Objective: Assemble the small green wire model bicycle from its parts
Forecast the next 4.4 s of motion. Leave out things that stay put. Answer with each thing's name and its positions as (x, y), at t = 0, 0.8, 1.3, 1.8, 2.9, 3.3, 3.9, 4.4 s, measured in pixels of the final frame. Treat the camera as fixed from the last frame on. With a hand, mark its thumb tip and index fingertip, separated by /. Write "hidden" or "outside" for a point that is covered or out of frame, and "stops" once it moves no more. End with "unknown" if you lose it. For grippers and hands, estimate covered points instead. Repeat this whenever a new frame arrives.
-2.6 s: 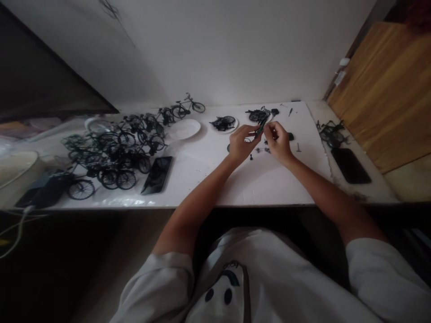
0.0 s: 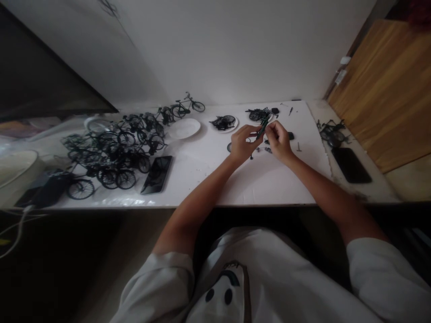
left hand: (261, 134)/(262, 129) (261, 133)/(259, 128) (259, 131)/(260, 125) (259, 131)/(261, 122) (261, 130)/(263, 117) (262, 130)/(262, 118) stops
right hand: (266, 127)/(269, 133) (261, 134)/(265, 131) (263, 128)/(265, 132) (263, 128)/(265, 127) (265, 126)/(265, 125) (266, 128)/(264, 127) (266, 129)/(265, 128) (265, 130)/(268, 129)

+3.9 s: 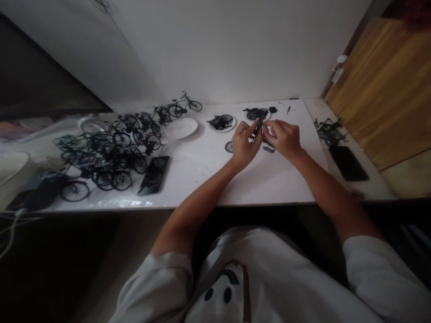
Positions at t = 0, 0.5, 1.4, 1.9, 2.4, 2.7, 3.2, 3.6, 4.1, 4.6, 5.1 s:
left hand: (260, 129)/(259, 118) (260, 130)/(260, 119) (260, 130)/(261, 128) (259, 130)/(261, 123) (260, 130)/(261, 121) (259, 130)/(261, 121) (259, 130)/(260, 121) (259, 130)/(260, 121) (259, 130)/(260, 121) (258, 129)/(259, 121) (259, 130)/(259, 134)

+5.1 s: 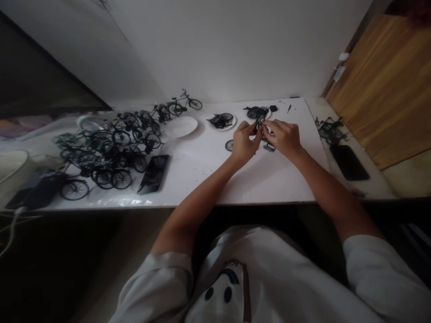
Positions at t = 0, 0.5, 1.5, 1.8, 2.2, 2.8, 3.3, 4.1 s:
left hand: (260, 128)/(260, 133) (260, 130)/(261, 134) (259, 129)/(262, 126) (260, 128)/(262, 120) (260, 129)/(261, 118) (259, 130)/(261, 119) (257, 129)/(260, 115) (258, 129)/(259, 116)

